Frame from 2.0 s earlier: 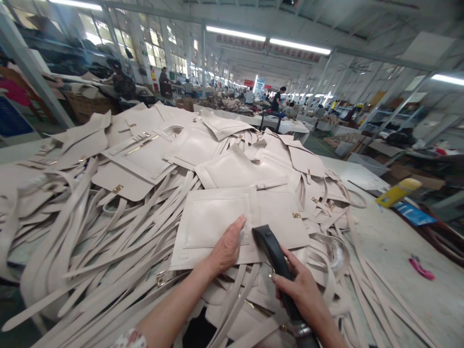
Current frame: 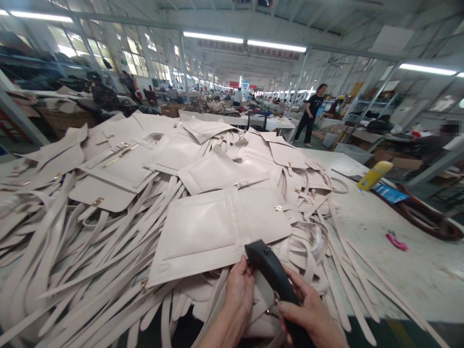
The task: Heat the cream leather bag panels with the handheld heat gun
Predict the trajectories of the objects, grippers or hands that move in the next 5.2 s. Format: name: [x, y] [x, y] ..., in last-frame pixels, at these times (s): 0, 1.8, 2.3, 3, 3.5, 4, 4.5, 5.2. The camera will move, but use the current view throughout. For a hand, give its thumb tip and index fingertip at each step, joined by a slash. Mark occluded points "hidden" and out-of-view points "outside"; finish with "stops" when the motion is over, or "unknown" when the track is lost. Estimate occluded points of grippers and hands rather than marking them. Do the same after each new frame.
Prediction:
black handheld heat gun with hose: [277, 278] [284, 291] [264, 260] outside [182, 312] [202, 317] [212, 286] [224, 246]
cream leather bag panel with straps: [223, 229] [219, 235] [226, 241] [218, 247] [217, 247] [227, 245] [222, 258] [219, 257]
left hand: [248, 257]/[247, 254] [242, 260]/[242, 256] [247, 276]/[254, 276] [135, 323]/[145, 313] [144, 324]/[153, 313] [175, 332]/[183, 328] [149, 264]/[157, 251] [146, 246]/[140, 230]
right hand: [277, 301]/[275, 262] [291, 329]/[283, 280] [257, 276]/[268, 245] outside/[180, 326] outside/[185, 292] outside/[208, 300] unknown

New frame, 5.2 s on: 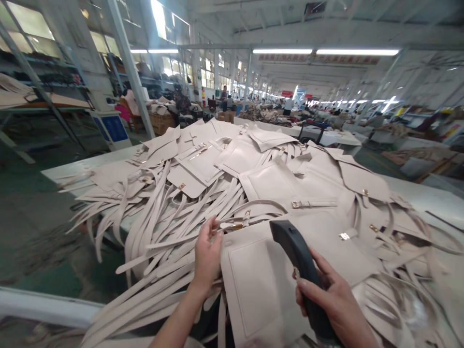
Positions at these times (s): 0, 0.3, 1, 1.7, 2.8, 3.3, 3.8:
black handheld heat gun with hose: [304, 263] [335, 267] [319, 247] [339, 260] [343, 278] [328, 274] [337, 261]
cream leather bag panel with straps: [294, 271] [289, 269] [284, 261] [286, 264] stops
left hand: [227, 233]/[222, 218] [283, 219]/[291, 213] [288, 222]/[293, 219] [287, 227]/[292, 221] [291, 232]/[296, 227] [289, 230]/[296, 224] [293, 216]/[296, 217]
right hand: [298, 276]/[303, 246] [333, 278]/[337, 255] [315, 247]/[314, 226] [338, 273]/[336, 246] [347, 305]/[342, 268] [338, 309]/[325, 263] [332, 280]/[332, 248]

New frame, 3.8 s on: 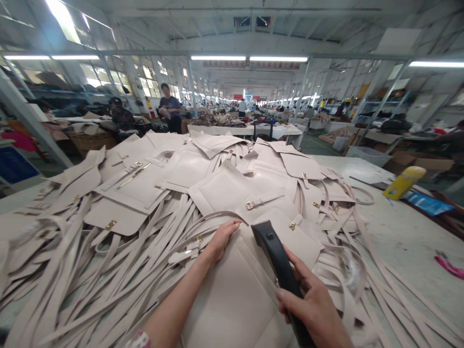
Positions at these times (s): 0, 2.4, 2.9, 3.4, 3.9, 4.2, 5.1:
black handheld heat gun with hose: [281, 265] hidden hidden [388, 316] [346, 245] [343, 262] [277, 278]
cream leather bag panel with straps: [248, 280] [147, 214] [271, 150] [276, 155] stops
cream leather bag panel with straps: hidden [298, 245] [298, 245] [275, 244] [261, 241] [257, 246] [235, 251]
left hand: [241, 226]/[246, 224] [211, 121]/[199, 131] [280, 197]/[287, 178] [260, 280]/[268, 258] [259, 281]/[267, 259] [247, 296]/[257, 279] [221, 273]/[221, 267]

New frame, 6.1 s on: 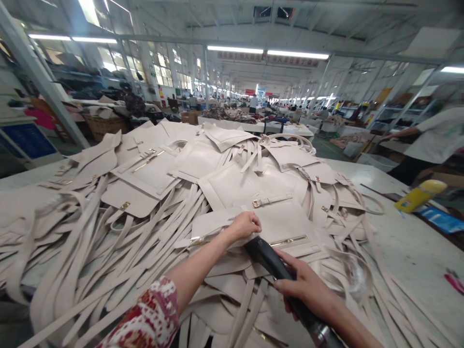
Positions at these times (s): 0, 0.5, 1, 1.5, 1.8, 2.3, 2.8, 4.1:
black handheld heat gun with hose: [278, 269] [270, 245] [248, 215] [272, 210] [327, 223] [308, 209] [350, 216] [404, 306]
cream leather bag panel with straps: [254, 237] [249, 238] [244, 243] [248, 238] [258, 239] [261, 240] [251, 200] [256, 255]
left hand: [259, 226]/[260, 228] [229, 228]/[225, 217] [225, 233]/[229, 226] [230, 216]/[228, 208] [240, 210]/[233, 209] [243, 213]/[237, 212] [247, 184]/[241, 184] [342, 279]/[335, 273]
right hand: [279, 285]/[270, 249] [266, 252]/[262, 226] [241, 218]/[234, 206] [267, 212]/[270, 195] [321, 223]/[325, 211] [304, 209]/[305, 195] [343, 214]/[347, 198] [404, 309]/[397, 286]

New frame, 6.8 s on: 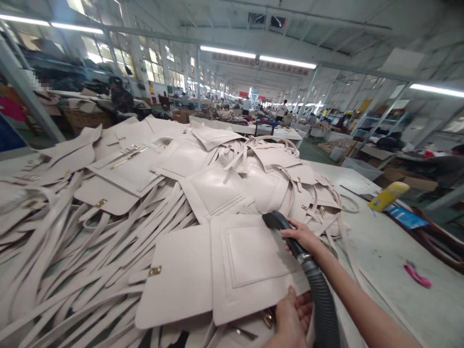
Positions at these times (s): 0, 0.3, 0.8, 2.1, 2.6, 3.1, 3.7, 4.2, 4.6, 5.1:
black handheld heat gun with hose: [287, 232] [292, 246] outside [235, 271] [228, 253] [218, 231] [221, 253] [232, 271] [244, 264] [377, 306]
cream leather bag panel with straps: [221, 269] [224, 267] [225, 266] [222, 265] [221, 278] [216, 289] [218, 284] [223, 283] [221, 280] [217, 219]
left hand: [295, 283]/[310, 292] [282, 339]/[275, 319] [199, 317]/[220, 328] [224, 299]/[224, 297] [224, 311]/[225, 314] [220, 319]/[221, 314] [202, 244]/[208, 241] [201, 251]/[209, 251] [209, 250]/[210, 241] [231, 262]/[231, 270]
right hand: [280, 231]/[280, 220] [286, 258]/[288, 228] outside [225, 276]/[226, 249] [221, 258]/[217, 234] [208, 237]/[212, 213] [218, 261]/[221, 229] [230, 288]/[223, 250] [239, 279]/[242, 239] [373, 327]/[376, 290]

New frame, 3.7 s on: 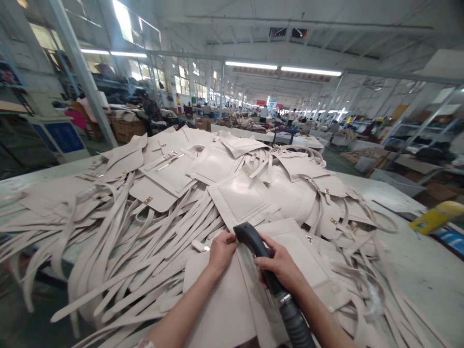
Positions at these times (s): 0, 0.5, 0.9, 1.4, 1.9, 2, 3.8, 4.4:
black handheld heat gun with hose: [260, 253] [271, 272] [282, 266] [440, 331] [391, 329] [378, 323] [356, 292] [294, 225]
cream leather bag panel with straps: [246, 285] [251, 285] [249, 282] [250, 222] [245, 263] [244, 262] [265, 159] [265, 159]
left hand: [235, 244]/[240, 242] [234, 250]/[242, 252] [242, 250]/[242, 242] [276, 262]/[276, 269] [251, 304]/[258, 314] [251, 305]/[258, 314] [265, 263]/[263, 238] [262, 264]/[252, 240]
right hand: [259, 260]/[257, 232] [271, 288]/[260, 251] [279, 280]/[277, 243] outside/[436, 315] outside/[394, 319] [380, 341]/[372, 302] [366, 319]/[358, 283] [291, 226]/[291, 208]

